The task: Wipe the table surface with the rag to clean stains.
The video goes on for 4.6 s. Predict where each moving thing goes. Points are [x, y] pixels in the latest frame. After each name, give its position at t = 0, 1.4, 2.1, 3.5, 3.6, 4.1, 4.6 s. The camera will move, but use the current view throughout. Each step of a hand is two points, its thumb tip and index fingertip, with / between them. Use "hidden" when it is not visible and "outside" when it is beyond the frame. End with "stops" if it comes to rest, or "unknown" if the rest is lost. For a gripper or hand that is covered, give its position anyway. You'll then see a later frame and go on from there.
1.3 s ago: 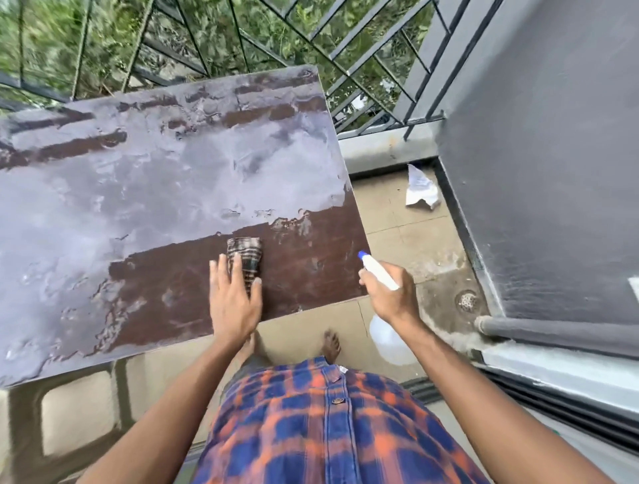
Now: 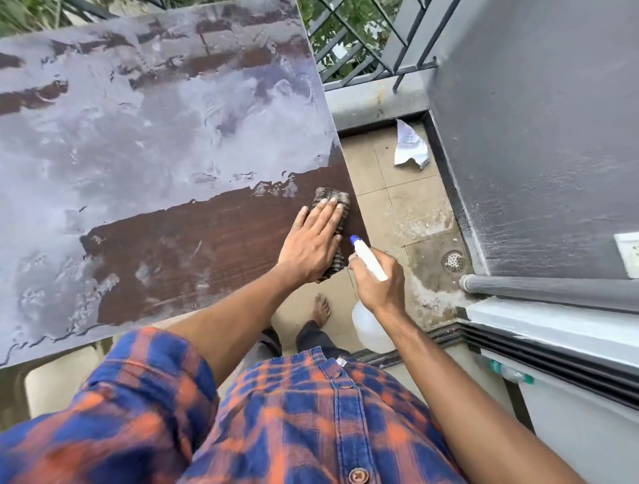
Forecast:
checkered rag: [332, 228] [339, 241] [150, 266] [333, 164] [335, 155] [313, 105] [262, 132]
white spray bottle with blue nozzle: [373, 304] [376, 319] [290, 296] [386, 220] [391, 208] [381, 172] [367, 163]
left hand: [336, 236]/[335, 210] [347, 261]/[345, 233] [154, 269]/[142, 242] [349, 178]/[343, 152] [353, 170]/[345, 148] [327, 105]/[318, 83] [270, 133]/[260, 109]
right hand: [356, 259]/[364, 277] [362, 274]/[364, 288] [246, 255]/[260, 266] [360, 169]/[359, 181] [368, 159]/[366, 171] [353, 125]/[355, 141] [329, 122]/[338, 132]

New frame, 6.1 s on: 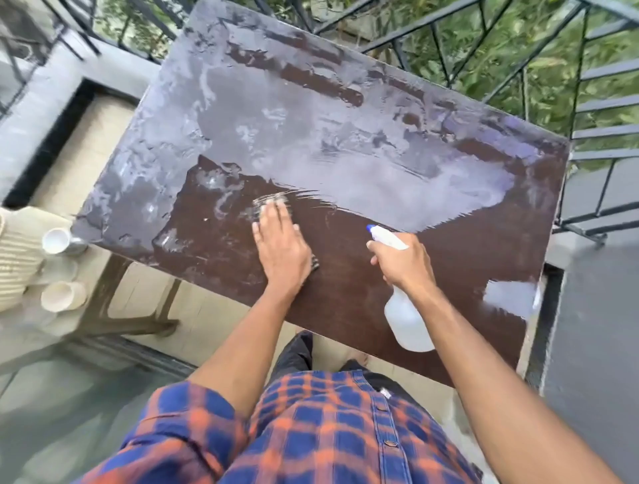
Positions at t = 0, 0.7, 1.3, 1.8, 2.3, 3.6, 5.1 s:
checkered rag: [284, 232] [280, 288] [276, 231] [393, 266] [227, 209] [240, 208] [185, 213]
white spray bottle with blue nozzle: [405, 299] [403, 331] [394, 316] [431, 342] [381, 303] [278, 267] [186, 259]
left hand: [294, 230]/[278, 206] [296, 291]/[277, 270] [291, 237]/[283, 212] [395, 291]/[404, 271] [236, 198]/[232, 172] [247, 204]/[252, 178] [186, 235]/[202, 210]
right hand: [372, 245]/[375, 258] [354, 287]/[361, 297] [363, 261]/[368, 272] [417, 273]/[412, 280] [354, 244]/[355, 256] [246, 207]/[253, 219] [177, 201]/[174, 209]

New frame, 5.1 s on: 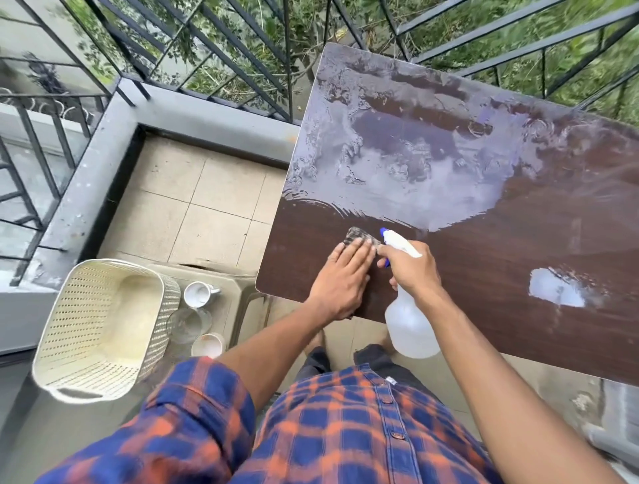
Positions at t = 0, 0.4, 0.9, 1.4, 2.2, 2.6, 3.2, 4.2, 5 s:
checkered rag: [355, 255] [281, 256] [301, 258] [344, 266] [289, 226] [310, 178] [442, 184] [353, 167] [484, 184]
white spray bottle with blue nozzle: [409, 304] [395, 312] [412, 328] [420, 338] [404, 277] [430, 243] [495, 234] [497, 241] [538, 262]
left hand: [364, 277]/[370, 250] [288, 269]/[289, 240] [315, 277]/[310, 249] [351, 281]/[356, 254] [299, 223]/[280, 202] [321, 168]/[299, 149] [451, 202]/[456, 175] [365, 161]/[352, 138] [492, 189]/[500, 167]
right hand: [381, 249]/[380, 257] [363, 258]/[363, 268] [382, 272]/[382, 284] [390, 279]/[391, 293] [368, 225]/[370, 238] [393, 197]/[395, 211] [472, 182]/[469, 193] [476, 188]/[472, 202] [526, 208]/[522, 221]

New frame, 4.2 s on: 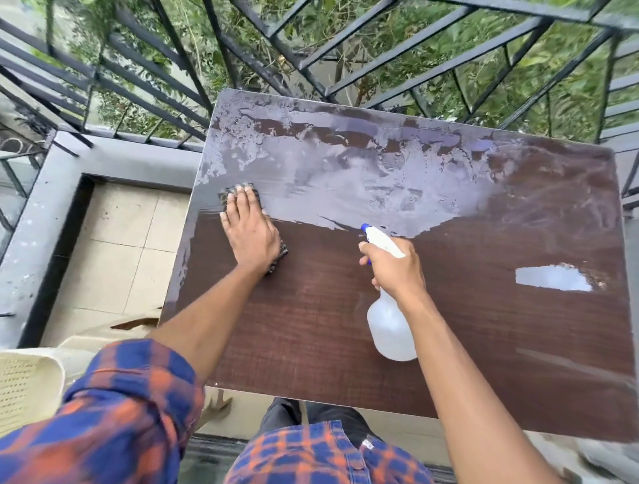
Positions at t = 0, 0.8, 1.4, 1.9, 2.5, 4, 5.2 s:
checkered rag: [252, 224] [396, 225] [215, 209] [223, 170] [244, 132] [330, 203] [371, 166]
white spray bottle with blue nozzle: [390, 304] [443, 321] [328, 265] [287, 230] [310, 203] [374, 260] [494, 262]
left hand: [262, 216]/[248, 192] [404, 231]/[411, 204] [216, 196]/[206, 176] [225, 156]/[215, 133] [257, 114]/[253, 93] [336, 205]/[344, 182] [382, 145]/[374, 125]
right hand: [364, 246]/[363, 261] [428, 259]/[425, 272] [301, 214]/[301, 228] [255, 183]/[254, 195] [292, 152]/[287, 153] [359, 201]/[356, 205] [471, 202]/[472, 212]

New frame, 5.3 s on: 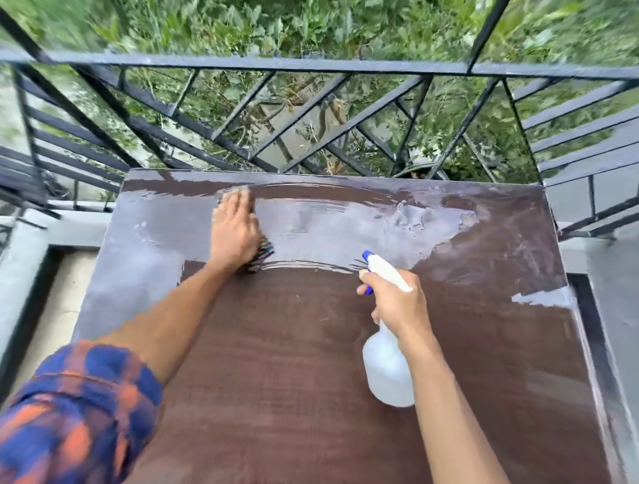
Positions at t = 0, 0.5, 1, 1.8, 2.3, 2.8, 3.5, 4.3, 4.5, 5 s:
checkered rag: [247, 234] [358, 279] [312, 258] [453, 222] [505, 225] [492, 217] [551, 283] [358, 255] [359, 255] [514, 278]
white spray bottle with blue nozzle: [389, 342] [413, 362] [412, 363] [566, 328] [595, 331] [600, 331] outside [547, 381] [558, 386] [625, 397]
left hand: [250, 216]/[242, 196] [370, 285]/[368, 250] [320, 249]/[318, 220] [469, 212]/[462, 184] [517, 222]/[517, 198] [511, 203]/[502, 180] [586, 296]/[579, 261] [369, 242]/[358, 218] [370, 245]/[355, 219] [534, 290]/[533, 251]
right hand: [364, 273]/[363, 285] [397, 285]/[393, 287] [392, 288]/[388, 296] [526, 257]/[518, 262] [558, 262]/[548, 271] [568, 261]/[554, 269] [617, 298]/[617, 311] [516, 300]/[515, 314] [529, 305]/[522, 314] [590, 315]/[595, 332]

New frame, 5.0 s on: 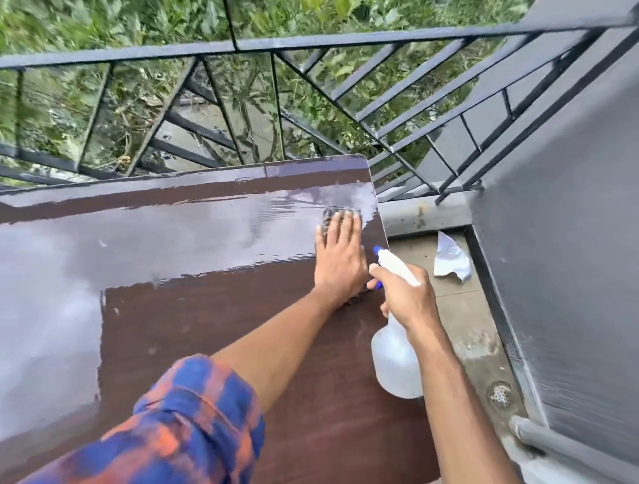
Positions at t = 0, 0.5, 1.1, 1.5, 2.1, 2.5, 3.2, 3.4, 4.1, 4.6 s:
checkered rag: [342, 245] [361, 199] [297, 192] [123, 218] [156, 278] [272, 280] [387, 338] [359, 352] [58, 390] [82, 446]
white spray bottle with blue nozzle: [398, 336] [419, 282] [368, 286] [276, 291] [208, 344] [311, 418] [431, 482] outside outside outside
left hand: [359, 253]/[354, 216] [376, 196]/[376, 172] [305, 177]/[306, 154] [125, 203]/[118, 181] [163, 271]/[150, 237] [285, 283]/[280, 247] [399, 351]/[410, 311] [370, 366]/[382, 326] [61, 378]/[56, 342] [93, 434]/[70, 401]
right hand: [374, 268]/[372, 284] [391, 221]/[382, 226] [336, 225]/[335, 239] [244, 234]/[241, 247] [186, 271]/[180, 277] [300, 328]/[293, 344] [415, 386]/[407, 376] [383, 391]/[379, 391] [175, 443]/[184, 432] outside

